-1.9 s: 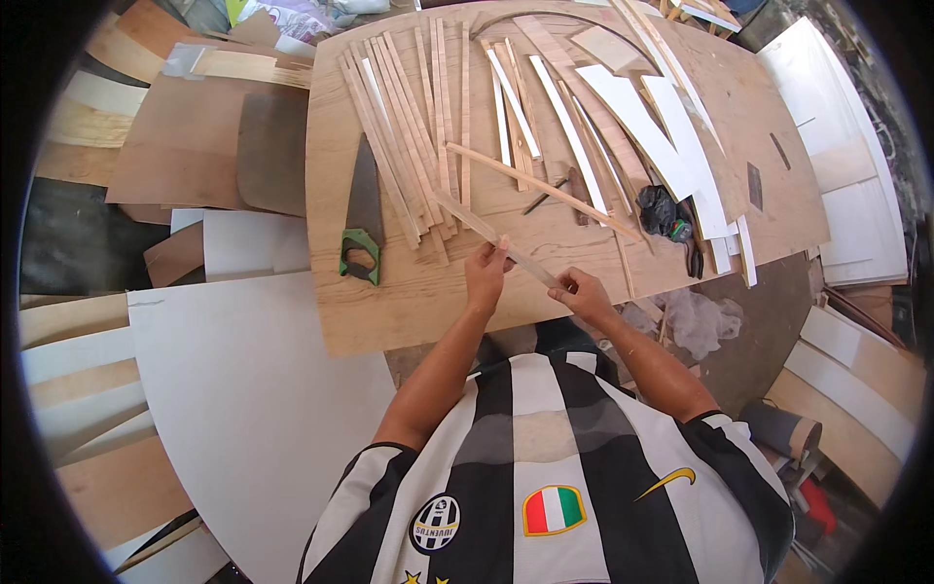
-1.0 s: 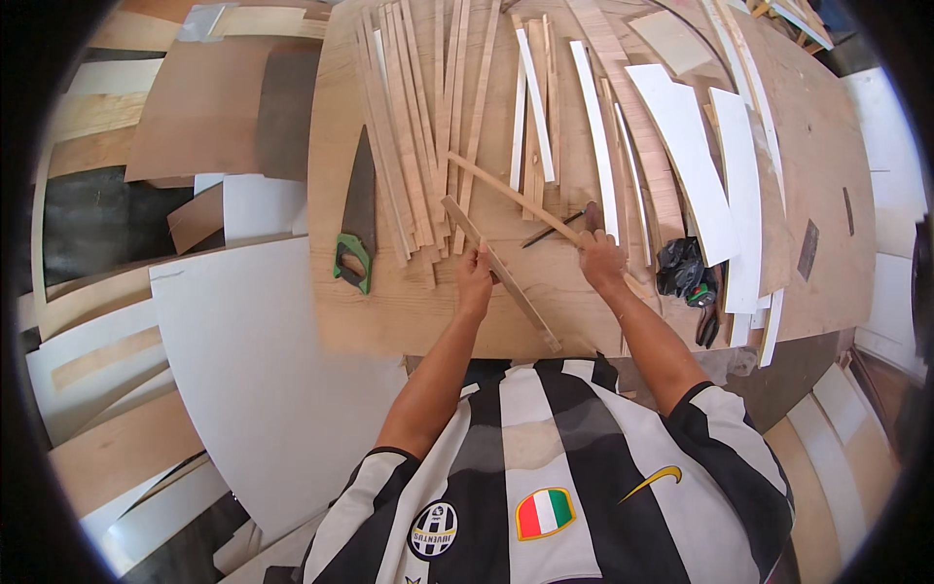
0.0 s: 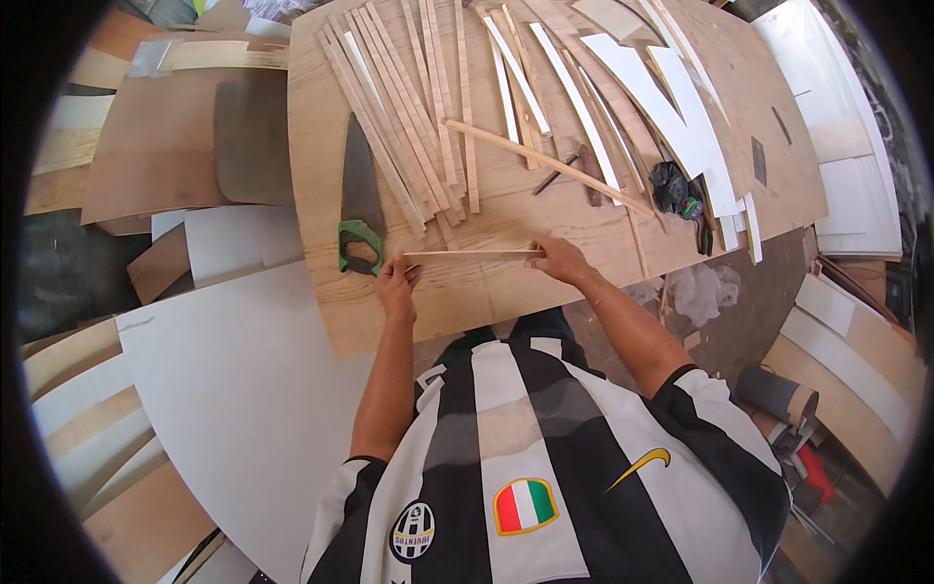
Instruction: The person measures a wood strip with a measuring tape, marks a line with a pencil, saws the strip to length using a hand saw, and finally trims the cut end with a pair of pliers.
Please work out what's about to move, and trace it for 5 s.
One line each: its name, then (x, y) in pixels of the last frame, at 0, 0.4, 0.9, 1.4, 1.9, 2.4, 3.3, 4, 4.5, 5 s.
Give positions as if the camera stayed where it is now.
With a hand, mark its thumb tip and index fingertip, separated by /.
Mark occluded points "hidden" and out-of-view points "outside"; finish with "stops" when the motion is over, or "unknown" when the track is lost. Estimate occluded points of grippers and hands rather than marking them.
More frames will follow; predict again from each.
short wood strip: (470, 255) (513, 228) (548, 204) (577, 203) (562, 204) (523, 202) (542, 253) (534, 272) (538, 288) (509, 296)
green and black tape measure: (692, 209) (692, 209) (692, 209) (692, 209) (692, 209) (692, 209) (692, 213) (678, 218) (554, 254) (501, 289)
left hand: (396, 252)/(404, 257) (435, 214)/(445, 210) (463, 191)/(479, 185) (518, 208)/(521, 192) (531, 221)/(530, 209) (453, 209)/(456, 212) (467, 269)/(473, 280) (447, 291)/(445, 308) (472, 286)/(480, 289) (480, 283)/(491, 289)
right hand: (527, 263)/(534, 251) (548, 261)/(557, 252) (542, 259)/(553, 255) (530, 246)/(538, 241) (541, 253)/(544, 241) (555, 234)/(558, 221) (675, 221)/(689, 200) (673, 224)/(679, 210) (556, 259)/(550, 239) (514, 293)/(501, 275)

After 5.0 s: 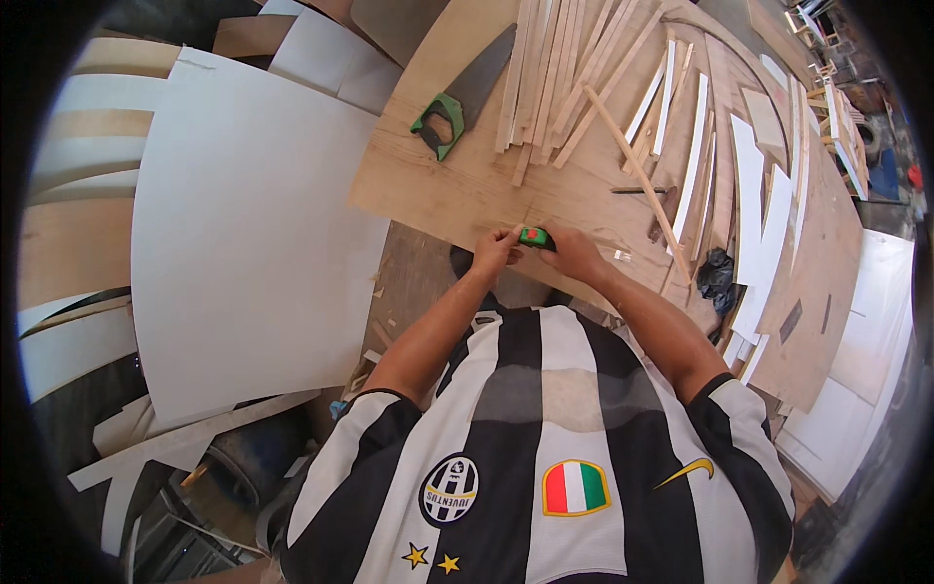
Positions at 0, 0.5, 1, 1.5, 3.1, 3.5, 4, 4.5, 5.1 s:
short wood strip: (562, 244) (562, 244) (543, 234) (552, 235) (571, 242) (572, 242) (579, 244) (586, 245) (606, 243)
green and black tape measure: (537, 238) (551, 237) (558, 238) (563, 240) (630, 259) (629, 258) (628, 257) (625, 258) (634, 257)
left hand: (518, 226)/(521, 239) (489, 220)/(491, 235) (469, 213)/(465, 226) (472, 215)/(462, 223) (463, 214)/(456, 217) (463, 213)/(455, 216) (465, 213)/(457, 213) (584, 274)/(595, 248) (578, 278)/(590, 250)
right hand: (541, 253)/(542, 231) (557, 252)/(544, 230) (564, 253)/(551, 233) (565, 254)/(553, 235) (628, 269)/(616, 250) (625, 265)/(611, 249) (618, 259)/(613, 255) (623, 263)/(612, 253) (617, 256)/(617, 240)

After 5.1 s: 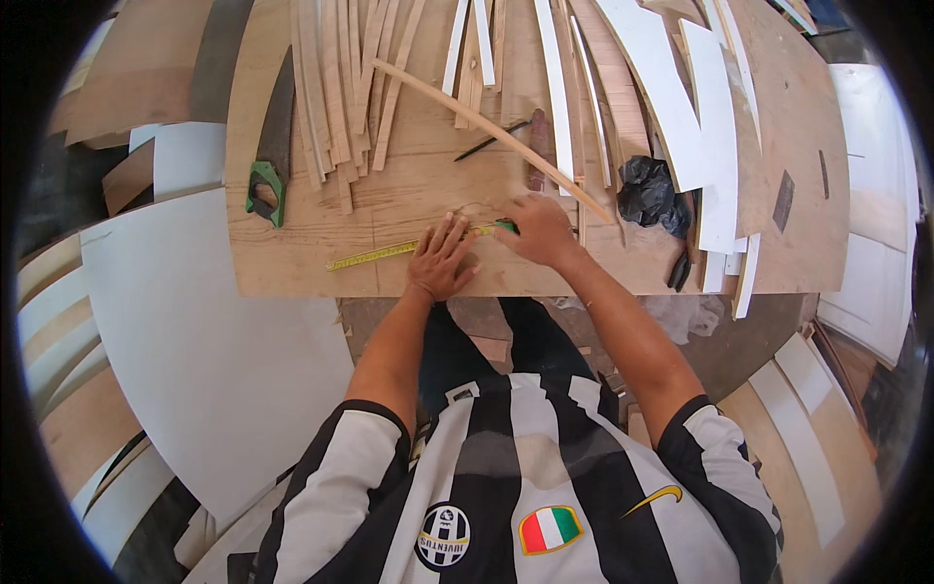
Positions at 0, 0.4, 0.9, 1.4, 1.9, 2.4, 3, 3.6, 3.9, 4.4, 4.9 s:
black pencil: (490, 140) (492, 144) (480, 175) (531, 281) (522, 273) (522, 272) (522, 271) (523, 270) (523, 270) (512, 262) (568, 193)
right hand: (502, 227)/(494, 208) (476, 149)/(481, 144) (482, 179)/(489, 164) (509, 255)/(511, 249) (499, 243)/(500, 238) (500, 241)/(502, 237) (499, 242)/(502, 240) (500, 242)/(502, 239) (499, 242)/(502, 240) (525, 243)/(525, 222) (506, 228)/(514, 203)

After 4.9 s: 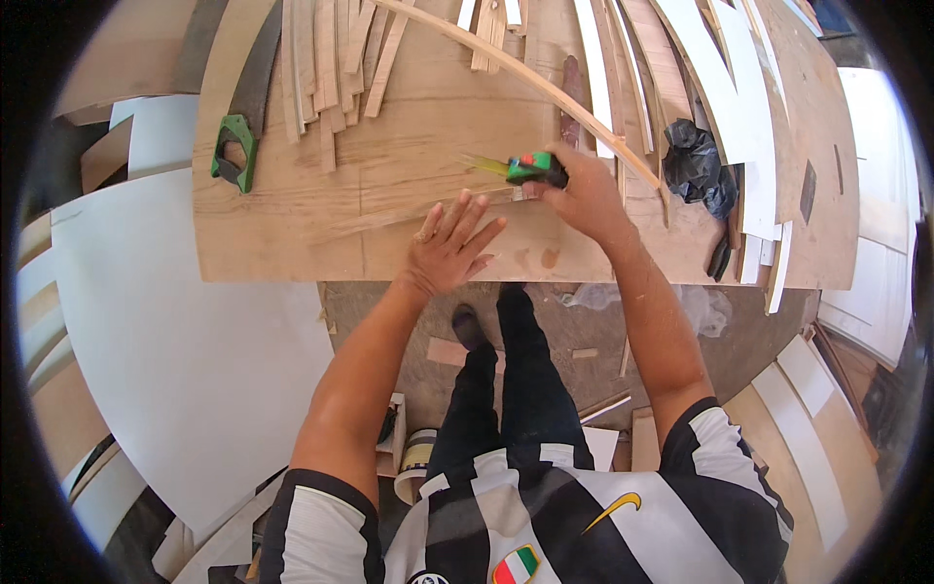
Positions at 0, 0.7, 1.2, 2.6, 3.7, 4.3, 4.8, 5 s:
short wood strip: (417, 213) (431, 215) (432, 212) (368, 225) (323, 255) (370, 244) (324, 243) (324, 255)
green and black tape measure: (536, 169) (621, 88) (634, 92) stops
black pencil: (614, 150) (671, 78) (510, 144) (463, 85) stops
hand saw with green handle: (245, 102) (245, 102) (245, 102) (245, 102) (247, 168) (407, 424) (340, 383) (322, 396)
left hand: (491, 259)/(505, 221) (488, 236)/(485, 199) (483, 230)/(482, 196) (395, 250)/(405, 228) (307, 235)/(337, 238) (356, 242)/(378, 246) (311, 266)/(325, 278) (307, 283)/(319, 300)
right hand: (532, 193)/(544, 162) (642, 79)/(649, 93) (530, 149)/(546, 133) (299, 168)/(300, 159) (243, 276)/(258, 269) (350, 414)/(358, 424) (299, 374)/(299, 376) (285, 383)/(287, 385)

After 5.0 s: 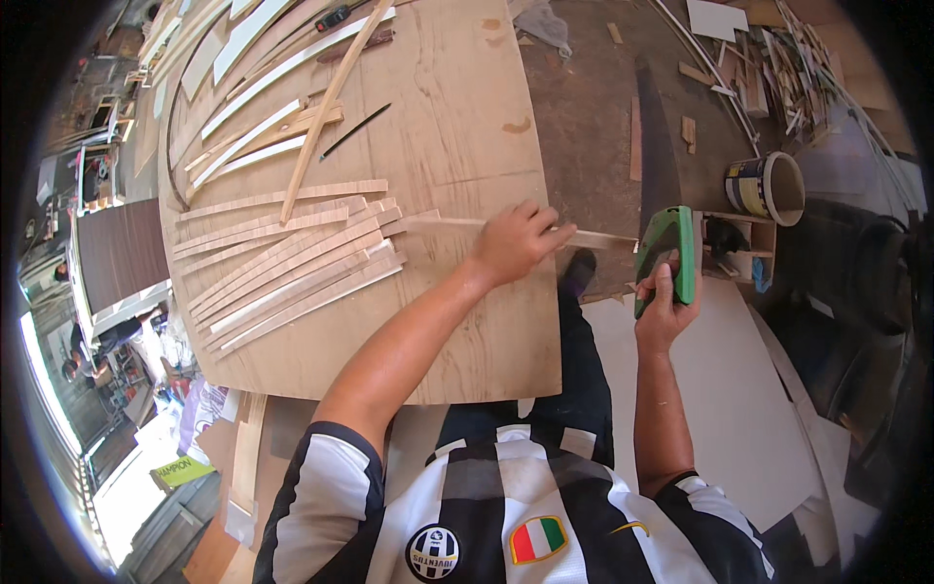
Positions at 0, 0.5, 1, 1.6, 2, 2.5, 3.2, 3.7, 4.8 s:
short wood strip: (525, 231) (492, 160) (474, 166) (471, 167) (473, 168) stops
hand saw with green handle: (661, 201) (636, 198) (602, 205) (591, 210) (591, 216) (589, 206) (586, 189) (587, 169) (581, 138)
left hand: (555, 247)/(570, 230) (500, 171)/(506, 154) (525, 165)/(526, 151) (534, 115)/(499, 90) stops
right hand: (661, 266)/(664, 266) (633, 266)/(641, 258) (602, 278)/(611, 267) (592, 283)/(603, 274) (593, 290)/(603, 276) (590, 281)/(602, 265) (593, 263)/(602, 252) (597, 245)/(606, 236) (596, 202)/(601, 206)

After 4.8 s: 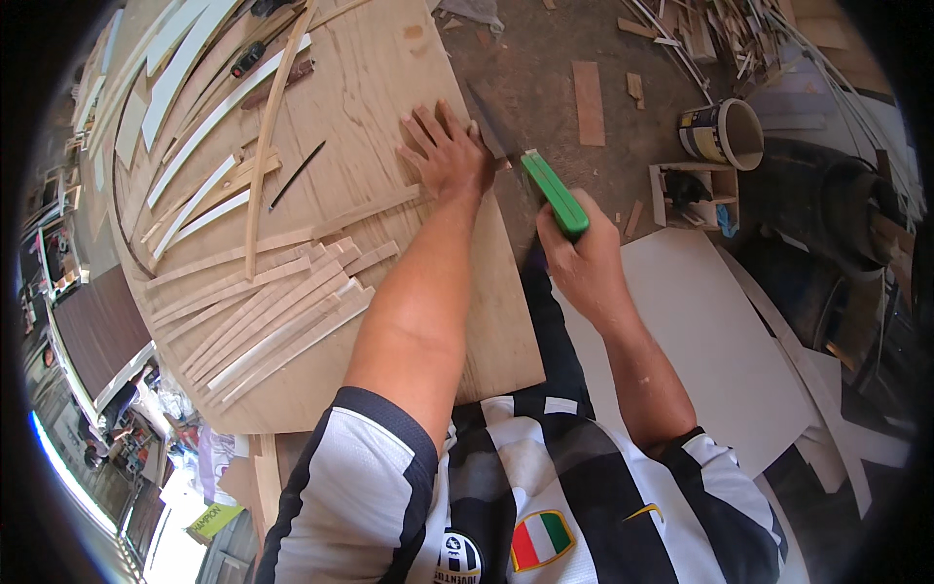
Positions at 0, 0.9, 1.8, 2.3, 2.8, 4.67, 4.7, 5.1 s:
hand saw with green handle: (522, 158) (509, 144) (516, 150) (519, 158) (511, 144) (511, 148) (514, 143) (519, 160)
right hand: (546, 220)/(552, 221) (531, 189)/(538, 198) (531, 197)/(540, 203) (540, 208)/(548, 215) (529, 191)/(534, 198) (534, 191)/(538, 192) (535, 187)/(539, 187) (542, 219)/(543, 212)

